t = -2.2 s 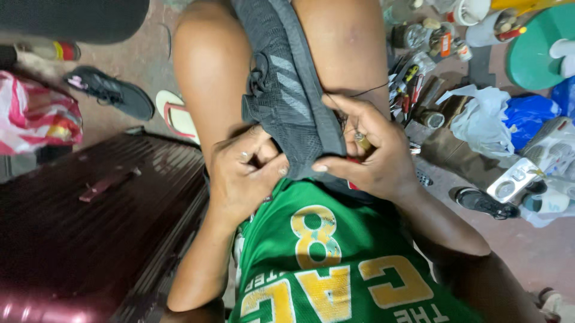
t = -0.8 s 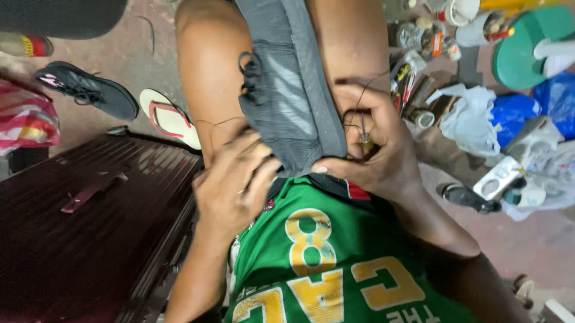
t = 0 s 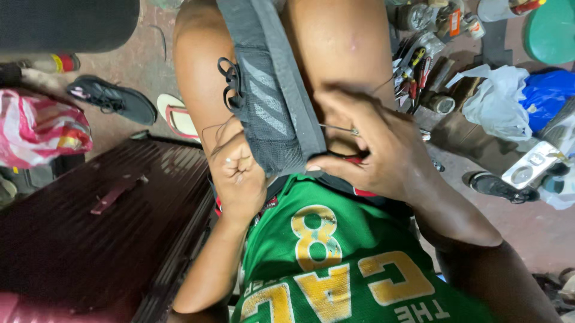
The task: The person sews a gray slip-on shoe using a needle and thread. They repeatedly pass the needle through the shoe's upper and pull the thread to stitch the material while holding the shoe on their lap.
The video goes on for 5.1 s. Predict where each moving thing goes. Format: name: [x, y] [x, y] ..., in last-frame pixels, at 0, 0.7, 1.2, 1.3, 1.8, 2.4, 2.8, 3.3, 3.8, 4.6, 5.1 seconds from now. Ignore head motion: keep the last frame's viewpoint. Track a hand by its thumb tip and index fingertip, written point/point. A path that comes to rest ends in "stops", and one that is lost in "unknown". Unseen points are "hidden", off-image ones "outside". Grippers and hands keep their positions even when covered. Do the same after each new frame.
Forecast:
gray striped sneaker: [268, 76] [271, 73] [271, 70] [272, 74] [271, 75] [275, 76] [244, 81] [241, 74] [245, 86] [273, 79] [267, 71]
wooden-handled stitching awl: [356, 133] [403, 115] hidden hidden hidden hidden [411, 105] [343, 183] [307, 186] [364, 137] [345, 127]
black sewing thread: [334, 127] [345, 126] [341, 135] [341, 135] [365, 111] [363, 94] [361, 55] [325, 93] stops
left hand: [260, 151]/[248, 154] [277, 144]/[258, 157] [270, 155]/[238, 170] [269, 156]/[235, 171] [261, 154]/[237, 177] [306, 160]/[280, 140] [223, 165]/[222, 129] [214, 163]/[222, 121] [233, 175]/[233, 126] [297, 163]/[293, 149] [293, 157]/[284, 133]
right hand: [321, 170]/[333, 105] [409, 96]/[396, 108] [372, 72]/[379, 103] [381, 69]/[383, 100] [342, 111]/[347, 122] [353, 100]/[345, 120] [435, 81]/[405, 72] [312, 165]/[297, 152] [283, 174]/[264, 164] [349, 134]/[330, 122] [329, 129]/[321, 119]

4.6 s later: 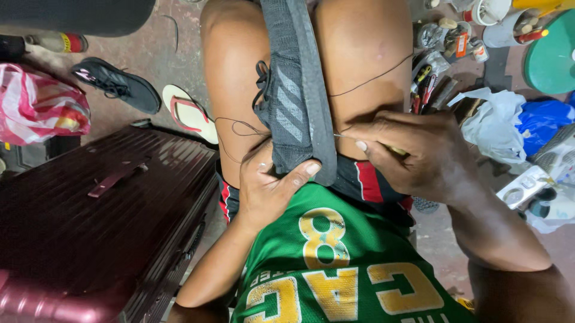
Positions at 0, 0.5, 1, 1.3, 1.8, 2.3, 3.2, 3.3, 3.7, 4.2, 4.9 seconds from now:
gray striped sneaker: [298, 81] [293, 73] [295, 70] [295, 73] [330, 77] [327, 68] [295, 73] [295, 74] [301, 70] [304, 70] [298, 71]
wooden-handled stitching awl: [382, 145] [365, 134] [338, 131] [349, 129] [369, 127] [388, 125] [360, 129] [357, 130] [345, 132] [387, 122] [415, 148]
black sewing thread: [355, 88] [355, 88] [355, 88] [355, 88] [233, 157] [274, 135] [355, 90] [353, 91] [357, 87] [360, 125] [370, 141]
left hand: [313, 165]/[310, 152] [311, 159]/[304, 135] [309, 161]/[301, 138] [304, 158]/[296, 135] [176, 161]/[178, 166] [250, 173]/[240, 166] [287, 144]/[297, 138] [287, 143]/[294, 142] [292, 147]/[306, 133] [292, 148]/[296, 140] [356, 150]/[355, 140]
right hand: [367, 141]/[350, 128] [348, 134]/[341, 124] [343, 133]/[339, 127] [324, 128]/[323, 126] [367, 114]/[374, 119] [358, 116]/[366, 120] [346, 136]/[336, 127] [347, 137]/[339, 129] [345, 134]/[359, 129] [362, 129]/[411, 126] [368, 156]/[406, 145]

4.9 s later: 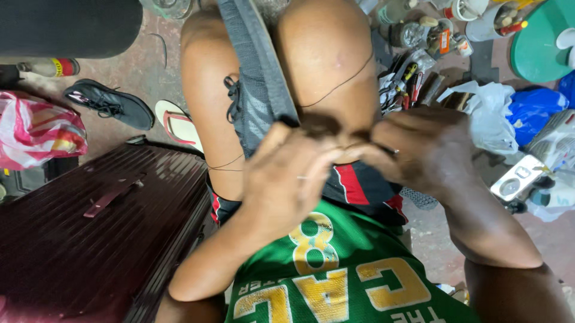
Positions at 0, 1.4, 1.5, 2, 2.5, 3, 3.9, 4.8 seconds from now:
gray striped sneaker: [262, 85] [252, 90] [254, 87] [260, 91] [269, 87] [275, 84] [287, 80] [289, 75]
wooden-handled stitching awl: [388, 150] hidden hidden [359, 142] [337, 145] [334, 138] [351, 131] [355, 128]
black sewing thread: [346, 146] [335, 122] [330, 126] [319, 128] [311, 121] [229, 168] [212, 183] [209, 175]
left hand: [327, 157]/[325, 147] [326, 189]/[293, 105] [327, 185]/[292, 102] [240, 167]/[237, 151] [256, 165]/[250, 158] [196, 181]/[184, 204] [179, 125]/[159, 103] [169, 178]/[165, 173]
right hand: [344, 161]/[380, 147] [460, 108]/[469, 86] [399, 144]/[400, 124] [333, 162]/[343, 115] [296, 168]/[319, 111] [294, 161]/[314, 109] [314, 155]/[337, 99] [316, 148]/[340, 102]

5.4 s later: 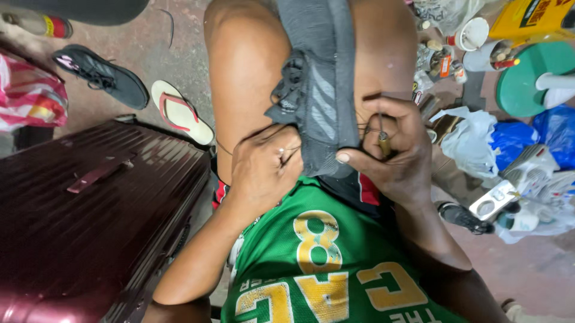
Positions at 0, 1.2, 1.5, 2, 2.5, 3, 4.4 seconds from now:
gray striped sneaker: [323, 76] [320, 78] [323, 79] [321, 79] [316, 79] [307, 85] [318, 76]
black sewing thread: [361, 124] [364, 128] [364, 128] [364, 128] [357, 120] [356, 125] [384, 122]
left hand: [300, 150]/[290, 152] [284, 126]/[276, 101] [262, 105]/[251, 101] [296, 162]/[294, 140] [293, 148]/[286, 150] [279, 151]/[265, 156] [306, 153]/[310, 143]
right hand: [338, 155]/[371, 109] [338, 152]/[369, 106] [339, 152]/[370, 107] [338, 150]/[369, 105] [341, 174]/[370, 103] [359, 152]/[368, 109] [408, 104]/[404, 118]

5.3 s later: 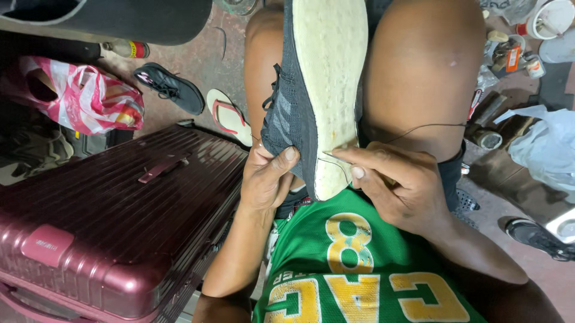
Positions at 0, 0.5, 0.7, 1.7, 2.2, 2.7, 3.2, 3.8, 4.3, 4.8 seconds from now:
gray striped sneaker: [314, 94] [316, 91] [325, 88] [320, 76] [336, 88] [384, 71] [350, 88] [335, 95] [337, 94] [351, 93]
wooden-handled stitching awl: [373, 170] [393, 170] [410, 156] hidden hidden hidden hidden hidden hidden hidden
black sewing thread: [400, 136] [400, 136] [400, 136] [400, 136] [289, 146] [208, 153] [236, 146] [250, 128] [252, 127] [263, 125]
left hand: [294, 153]/[298, 130] [308, 155]/[310, 134] [331, 161]/[331, 148] [321, 142]/[320, 131] [273, 160]/[274, 155] [287, 168]/[281, 163] [304, 153]/[310, 150] [328, 154]/[332, 146] [318, 154]/[326, 150] [329, 154]/[338, 153]
right hand: [355, 166]/[339, 151] [367, 162]/[354, 146] [390, 152]/[374, 138] [340, 127]/[341, 120] [371, 140]/[373, 139] [421, 121]/[427, 121] [391, 135]/[386, 131] [368, 145]/[374, 139] [369, 150]/[378, 137] [378, 149]/[418, 149]

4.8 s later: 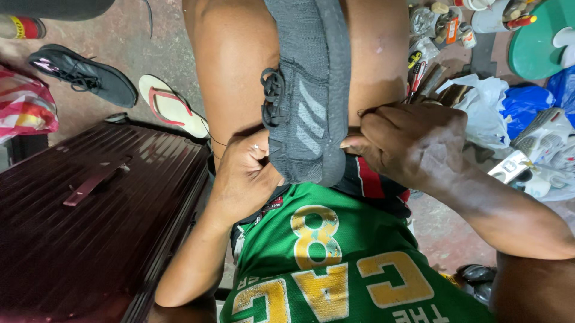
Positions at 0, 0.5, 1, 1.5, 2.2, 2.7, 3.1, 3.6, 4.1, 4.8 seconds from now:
gray striped sneaker: [311, 85] [300, 85] [294, 84] [288, 81] [294, 78] [296, 75] [297, 83] [290, 85] [290, 87] [303, 88]
wooden-handled stitching awl: hidden hidden hidden [366, 127] [414, 106] [425, 138] [408, 138] [408, 138] [409, 141] [398, 165]
black sewing thread: [217, 139] [352, 140] [372, 97] [346, 135] [361, 125] [373, 124] [359, 129] [358, 128] [358, 137] [347, 155]
left hand: [294, 154]/[302, 152] [285, 169]/[287, 151] [277, 161]/[283, 160] [270, 160]/[278, 158] [358, 167]/[348, 144] [362, 134]/[357, 119] [355, 135]/[358, 112] [350, 133]/[347, 120] [352, 139]/[343, 126] [315, 159]/[316, 138]
right hand: [343, 144]/[382, 141] [360, 136]/[354, 128] [354, 148]/[348, 139] [355, 135]/[384, 118] [400, 124]/[417, 123] [381, 135]/[393, 106] [370, 126]/[373, 121] [371, 124]/[369, 114] [371, 139]/[375, 135] [360, 166]/[364, 157]

